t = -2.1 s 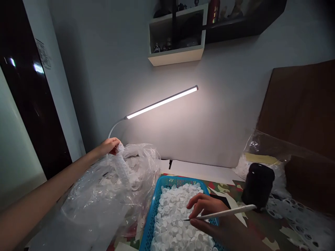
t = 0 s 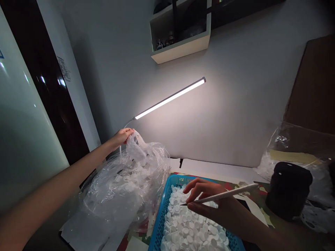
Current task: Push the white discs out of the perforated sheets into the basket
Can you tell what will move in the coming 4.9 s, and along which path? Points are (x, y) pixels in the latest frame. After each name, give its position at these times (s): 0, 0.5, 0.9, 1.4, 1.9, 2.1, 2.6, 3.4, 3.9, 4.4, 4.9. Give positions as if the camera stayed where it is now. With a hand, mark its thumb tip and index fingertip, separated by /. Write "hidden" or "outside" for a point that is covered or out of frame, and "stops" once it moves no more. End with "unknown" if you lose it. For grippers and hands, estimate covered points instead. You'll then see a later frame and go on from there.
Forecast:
white craft knife: (221, 195) (210, 185) (226, 174) (255, 164) (275, 162) (262, 163) (253, 163) (216, 176) (224, 182) (222, 184) (218, 179)
perforated sheet with white discs: hidden (162, 167) (182, 182) (200, 173) (216, 189) (210, 208) (194, 175) (211, 206) (196, 193) (194, 191) (194, 191)
right hand: (189, 207)/(191, 210) (195, 186)/(194, 189) (210, 169)/(207, 168) (231, 154)/(229, 154) (244, 148)/(239, 147) (235, 152)/(231, 151) (227, 155)/(227, 154) (212, 176)/(211, 185) (200, 176)/(200, 182) (196, 179)/(197, 185) (196, 178)/(195, 183)

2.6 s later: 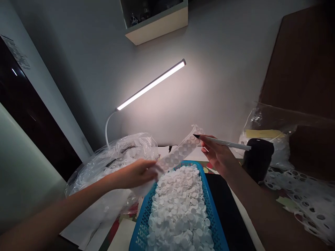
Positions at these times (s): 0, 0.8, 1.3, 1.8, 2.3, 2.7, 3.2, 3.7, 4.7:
white craft knife: (222, 142) (193, 157) (201, 162) (199, 164) (197, 160) (197, 162) (195, 161) (196, 162) (194, 160)
perforated sheet with white discs: (173, 159) (187, 184) (177, 175) (176, 174) (176, 173) (176, 175) stops
left hand: (159, 177)/(164, 176) (184, 167)/(184, 161) (173, 161)/(174, 166) (173, 163)/(174, 166) (171, 162)/(172, 166) (172, 163)/(173, 167) (173, 166)/(174, 169) (171, 162)/(172, 166) (173, 165)/(171, 165)
right hand: (202, 137)/(202, 137) (189, 158)/(189, 166) (181, 160)/(181, 165) (178, 163)/(179, 168) (178, 162)/(177, 167) (178, 162)/(177, 168) stops

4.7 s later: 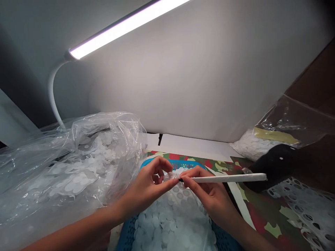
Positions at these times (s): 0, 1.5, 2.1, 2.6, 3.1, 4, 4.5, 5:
white craft knife: (222, 178) (235, 215) (228, 214) (242, 205) (257, 181) (226, 184) (231, 214) (224, 222)
perforated sheet with white discs: (187, 201) (181, 202) (186, 200) (185, 200) (180, 197) (183, 197) (182, 197) (182, 202)
left hand: (179, 179)/(172, 173) (178, 175)/(176, 180) (178, 179)/(173, 173) (177, 179)/(176, 183) (170, 167)/(166, 173) (170, 170)/(177, 175) (175, 180)/(180, 171) (175, 188)/(185, 179)
right hand: (186, 177)/(184, 186) (186, 187)/(180, 190) (188, 184)/(181, 182) (189, 184)/(184, 184) (207, 171)/(204, 173) (186, 182)/(184, 187) (187, 188)/(178, 184) (186, 187)/(178, 187)

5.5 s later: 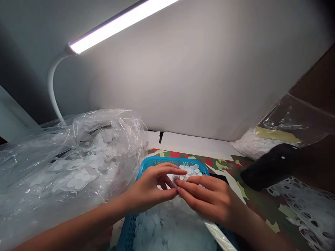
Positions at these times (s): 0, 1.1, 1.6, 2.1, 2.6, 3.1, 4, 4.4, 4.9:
white craft knife: (216, 232) (254, 213) (245, 216) (234, 218) (219, 230) (256, 214) (221, 165) (217, 171) (248, 191)
perforated sheet with white discs: (181, 204) (183, 200) (184, 203) (184, 207) (182, 208) (186, 203) (190, 196) (184, 196) (180, 199)
left hand: (179, 191)/(187, 176) (177, 191)/(186, 172) (176, 194)/(186, 170) (177, 195)/(186, 169) (176, 195)/(186, 169) (176, 197)/(187, 170) (179, 178)/(183, 162) (179, 174)/(185, 165) (182, 183)/(183, 170)
right hand: (186, 195)/(180, 194) (196, 195)/(189, 195) (192, 194)/(186, 195) (188, 193)/(182, 194) (188, 197)/(180, 194) (209, 179)/(200, 174) (194, 177)/(192, 179) (186, 180)/(184, 183) (193, 179)/(189, 178)

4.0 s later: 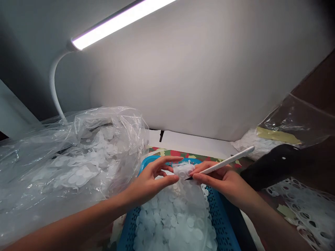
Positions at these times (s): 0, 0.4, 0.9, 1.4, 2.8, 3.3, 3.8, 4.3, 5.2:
white craft knife: (222, 164) (218, 170) (249, 190) (246, 212) (260, 191) (235, 197) (221, 205) (240, 211) (239, 205)
perforated sheet with white discs: (191, 194) (185, 194) (180, 197) (179, 199) (179, 200) (178, 201) (181, 205) (180, 201) (179, 202)
left hand: (180, 177)/(184, 160) (180, 172)/(187, 163) (183, 181)/(183, 169) (184, 183)/(185, 169) (181, 189)/(184, 162) (181, 191)/(182, 161) (181, 193)/(185, 162) (179, 192)/(183, 160) (182, 197)/(183, 162)
right hand: (195, 176)/(192, 178) (187, 178)/(184, 181) (194, 177)/(190, 176) (192, 183)/(185, 181) (214, 172)/(206, 167) (190, 189)/(184, 192) (185, 190)/(180, 191) (199, 180)/(189, 176) (189, 191)/(182, 192)

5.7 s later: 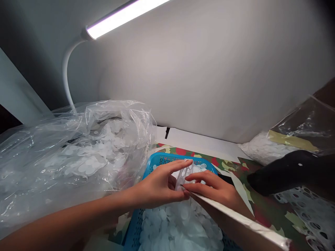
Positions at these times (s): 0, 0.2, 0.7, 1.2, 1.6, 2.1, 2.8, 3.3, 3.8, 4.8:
white craft knife: (238, 218) (235, 225) (251, 214) (253, 173) (235, 163) (254, 164) (248, 222) (236, 232) (259, 222) (253, 200)
perforated sheet with white discs: (186, 202) (186, 204) (186, 199) (189, 195) (193, 195) (193, 190) (192, 200) (191, 199) stops
left hand: (192, 197)/(194, 162) (191, 198)/(195, 163) (190, 196)/(194, 159) (191, 192)/(194, 157) (194, 196)/(202, 164) (196, 196)/(199, 171) (195, 196)/(196, 173) (193, 195)/(194, 172) (192, 201)/(195, 169) (191, 196)/(196, 164)
right hand: (193, 190)/(185, 191) (194, 189)/(183, 190) (211, 182)/(199, 174) (208, 179)/(206, 181) (205, 167)/(200, 168) (213, 162)/(209, 165) (199, 188)/(189, 188) (200, 191)/(187, 190) (221, 184)/(209, 173) (202, 189)/(196, 191)

